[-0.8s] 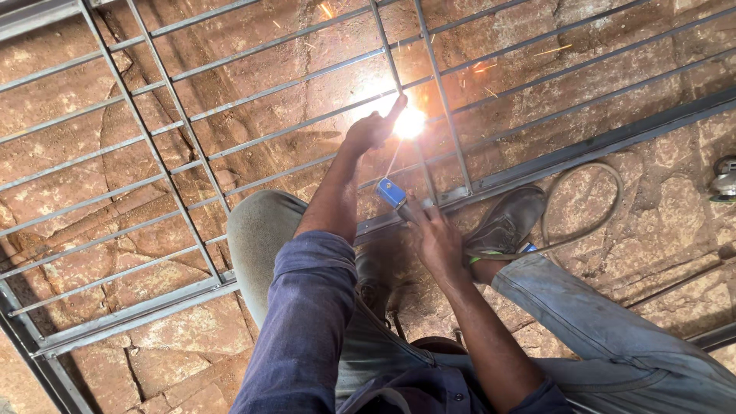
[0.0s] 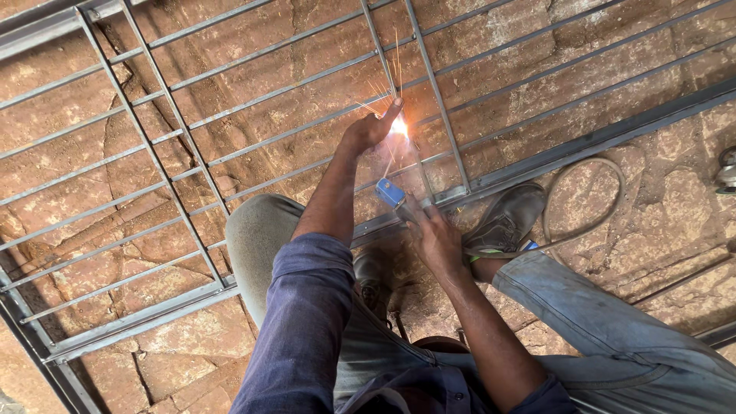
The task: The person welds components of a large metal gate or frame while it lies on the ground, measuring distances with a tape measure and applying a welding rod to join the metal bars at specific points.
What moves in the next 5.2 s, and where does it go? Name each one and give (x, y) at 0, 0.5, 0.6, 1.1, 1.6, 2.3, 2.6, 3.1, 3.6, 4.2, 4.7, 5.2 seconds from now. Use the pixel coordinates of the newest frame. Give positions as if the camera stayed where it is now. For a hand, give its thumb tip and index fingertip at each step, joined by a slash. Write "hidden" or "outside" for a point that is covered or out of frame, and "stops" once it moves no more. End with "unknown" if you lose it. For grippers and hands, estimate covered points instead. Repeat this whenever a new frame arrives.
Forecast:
blue and black electrode holder with welding rod: (401, 202) (398, 203) (399, 203) (398, 200) (421, 184) (420, 180) (416, 181) (416, 181) (421, 188) (561, 148) (558, 221) (510, 216)
left hand: (398, 103)/(376, 129) (399, 103)/(376, 134) (398, 102)/(375, 135) (399, 100)/(374, 103) (395, 101)/(361, 113) (385, 127)/(368, 109) (391, 101)/(367, 96) (382, 120)/(363, 114) (378, 147)/(364, 147) (389, 155)/(381, 150) (419, 179)/(401, 159) (434, 184)/(406, 178)
right hand: (409, 226)/(411, 194) (404, 225)/(408, 193) (405, 226)/(408, 193) (409, 222)/(410, 191) (426, 207)/(434, 172) (424, 203)/(432, 171) (421, 202)/(425, 169) (423, 203)/(425, 172) (429, 210)/(432, 177) (544, 177)/(558, 154) (578, 218)/(547, 222) (503, 219)/(504, 221)

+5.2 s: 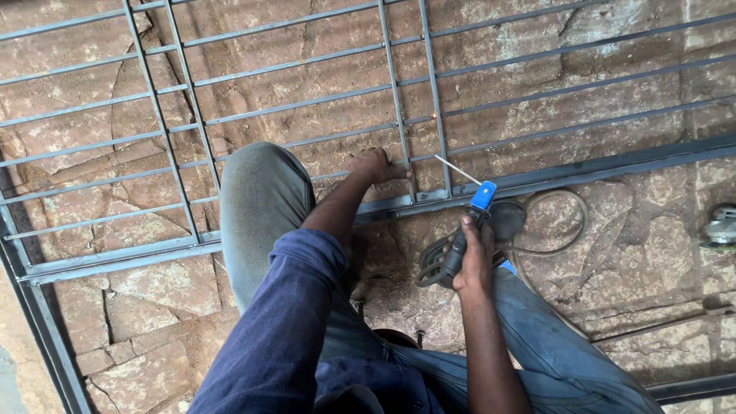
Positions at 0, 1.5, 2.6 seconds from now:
blue and black electrode holder with welding rod: (474, 216) (451, 216) (449, 215)
left hand: (411, 177)/(386, 169) (414, 176)/(384, 156) (405, 172)/(377, 148)
right hand: (467, 218)/(468, 221) (440, 222)/(448, 220) (434, 223)/(445, 213)

